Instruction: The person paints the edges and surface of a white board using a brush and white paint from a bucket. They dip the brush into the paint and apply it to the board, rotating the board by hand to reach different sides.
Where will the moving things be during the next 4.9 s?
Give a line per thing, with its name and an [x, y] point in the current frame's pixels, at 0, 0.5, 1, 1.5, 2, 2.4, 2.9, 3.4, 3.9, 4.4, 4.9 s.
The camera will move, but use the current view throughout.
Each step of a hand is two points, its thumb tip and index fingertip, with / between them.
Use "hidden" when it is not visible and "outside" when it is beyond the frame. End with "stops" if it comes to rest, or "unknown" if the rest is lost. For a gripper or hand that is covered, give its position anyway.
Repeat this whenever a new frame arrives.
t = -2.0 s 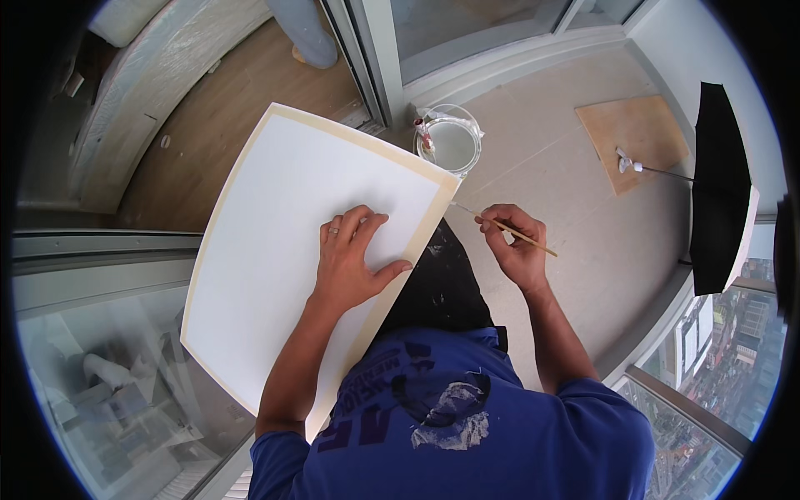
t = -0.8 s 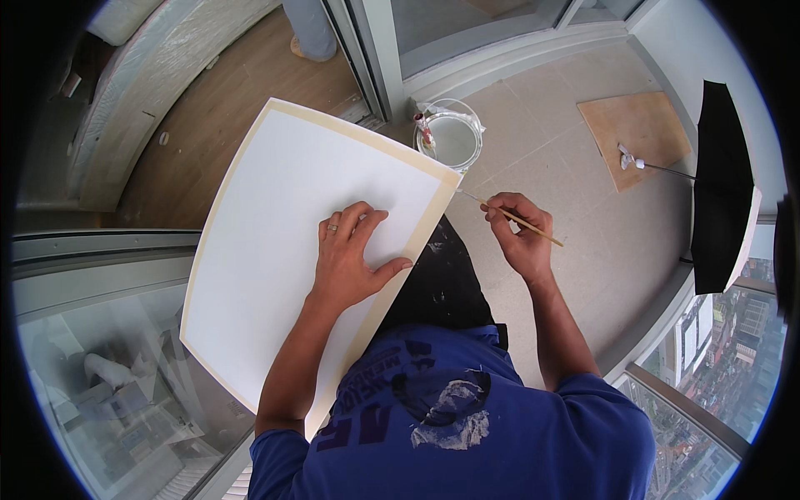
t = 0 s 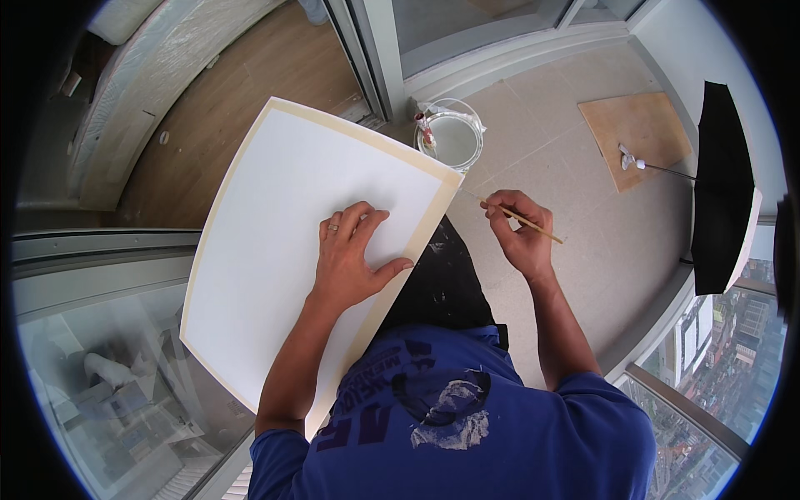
thin wooden paintbrush: [514, 216] [510, 222] [509, 220] [511, 221] [511, 221] [506, 226] [511, 219] [515, 209] [517, 208] [515, 204] [469, 209]
right hand: [492, 209]/[488, 203] [489, 213]/[485, 207] [491, 213]/[487, 207] [488, 214]/[486, 210] [489, 213]/[486, 209] [487, 218]/[484, 215] [490, 212]/[488, 208] [494, 201]/[491, 196] [498, 197]/[494, 191] [507, 187]/[493, 184] [465, 206]/[464, 177]

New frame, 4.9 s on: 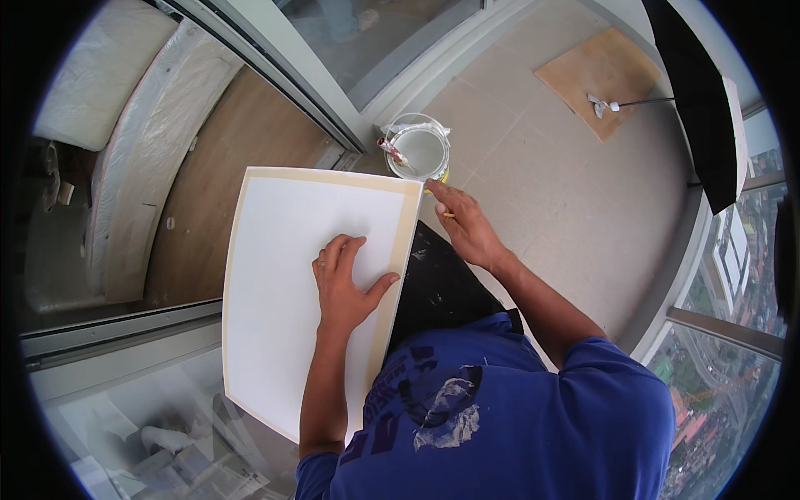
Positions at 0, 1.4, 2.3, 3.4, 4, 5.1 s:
thin wooden paintbrush: [444, 210] [366, 266] [321, 241] [351, 178] [427, 129] hidden
left hand: [393, 276]/[363, 241] [353, 253]/[367, 242] [310, 243]/[324, 239] [349, 260]/[346, 234] [338, 266]/[330, 250] [343, 268]/[331, 251]
right hand: [438, 209]/[430, 182] [340, 246]/[295, 218] [492, 235]/[490, 248] [355, 185]/[350, 176] [430, 128]/[430, 125] [439, 160]/[437, 155]

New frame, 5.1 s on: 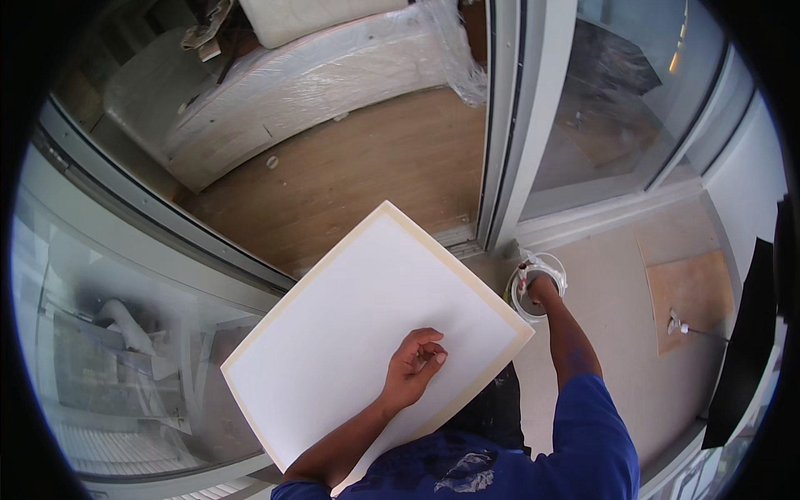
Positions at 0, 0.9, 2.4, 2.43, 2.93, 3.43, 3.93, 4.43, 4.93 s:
thin wooden paintbrush: hidden hidden hidden hidden [545, 280] [573, 307] [570, 312] [588, 344] [579, 389]
left hand: [446, 354]/[448, 335] [481, 339]/[479, 321] [433, 346]/[436, 325] [433, 346]/[435, 325] [436, 345]/[437, 325] [440, 346]/[442, 326] [442, 345]/[445, 325] [454, 355]/[457, 334] [464, 362]/[469, 342]
right hand: [540, 294]/[540, 288] [581, 283]/[580, 279] [530, 292]/[529, 288] [529, 290]/[529, 288] [543, 286]/[540, 282] [569, 308]/[567, 304] [570, 309]/[570, 308] [592, 343]/[589, 339] [580, 387]/[579, 383]

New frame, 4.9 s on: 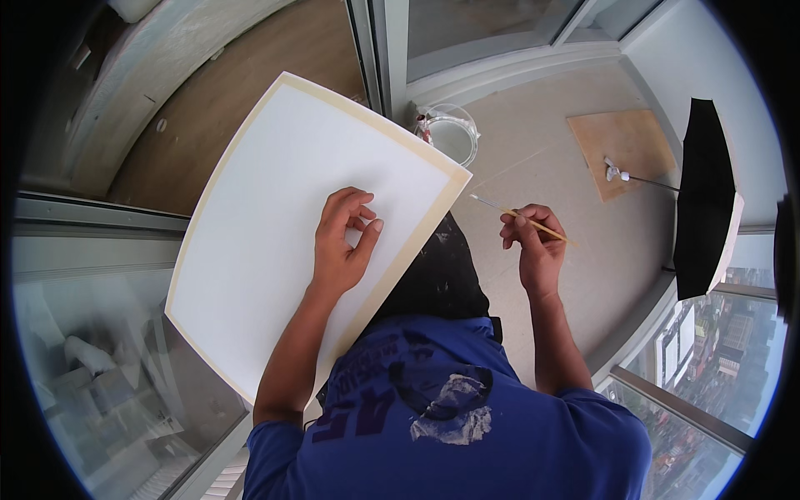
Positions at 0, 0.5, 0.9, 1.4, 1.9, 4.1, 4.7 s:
thin wooden paintbrush: [520, 219] [510, 225] [508, 230] [505, 229] [504, 234] [502, 234] [507, 227]
right hand: [519, 216]/[517, 212] [498, 220]/[499, 216] [495, 223]/[498, 221] [492, 225]/[494, 222] [489, 229]/[491, 226] [488, 230]/[490, 224] [491, 222]/[494, 218]

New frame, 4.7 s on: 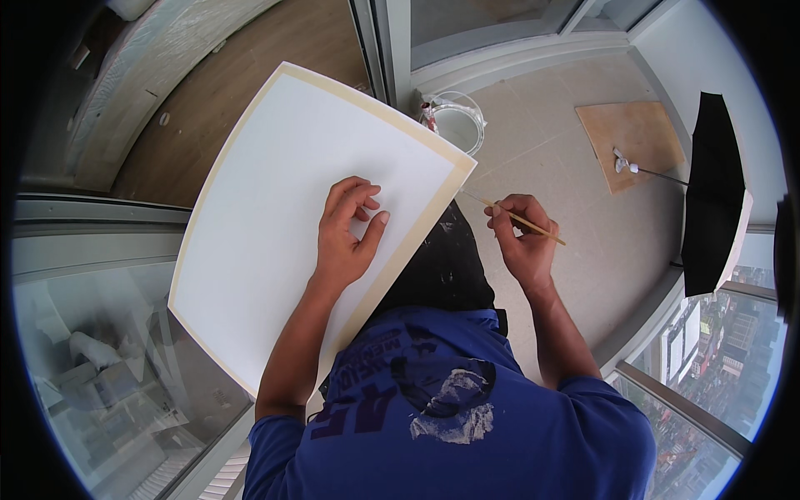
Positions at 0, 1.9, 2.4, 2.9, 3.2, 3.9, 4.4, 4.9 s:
thin wooden paintbrush: [512, 216] [503, 227] [503, 228] [507, 226] [504, 228] [516, 208] [524, 197] [511, 217]
right hand: [496, 211]/[498, 207] [487, 222]/[488, 220] [486, 223]/[488, 219] [487, 223]/[490, 220] [486, 225]/[489, 220] [501, 203]/[503, 197] [508, 192]/[510, 187] [492, 213]/[494, 210]

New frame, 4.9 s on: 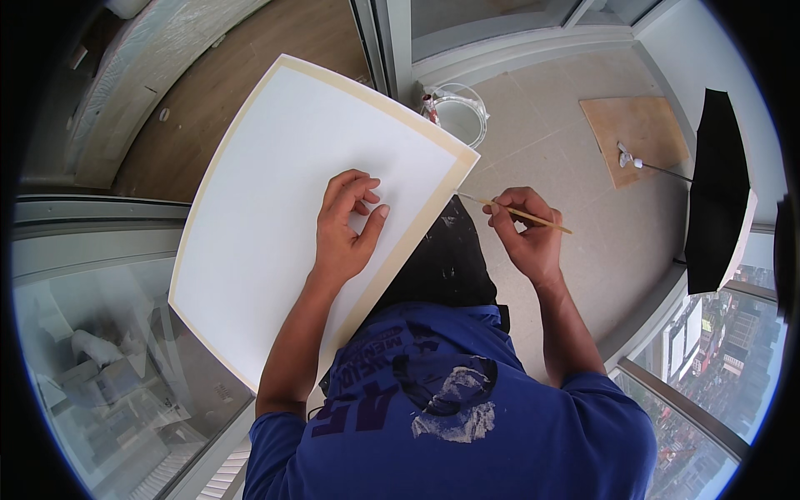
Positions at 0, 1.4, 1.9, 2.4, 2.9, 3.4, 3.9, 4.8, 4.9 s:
thin wooden paintbrush: [514, 211] [531, 183] [540, 178] [544, 132] [492, 124] [451, 125] [465, 132] [495, 148] [493, 150]
right hand: [495, 207]/[497, 205] [518, 178]/[519, 173] [528, 169]/[527, 168] [530, 115]/[520, 115] [485, 123]/[486, 121] [457, 126]/[457, 128] [451, 135]/[451, 137] [488, 145]/[489, 143] [488, 149]/[489, 146]

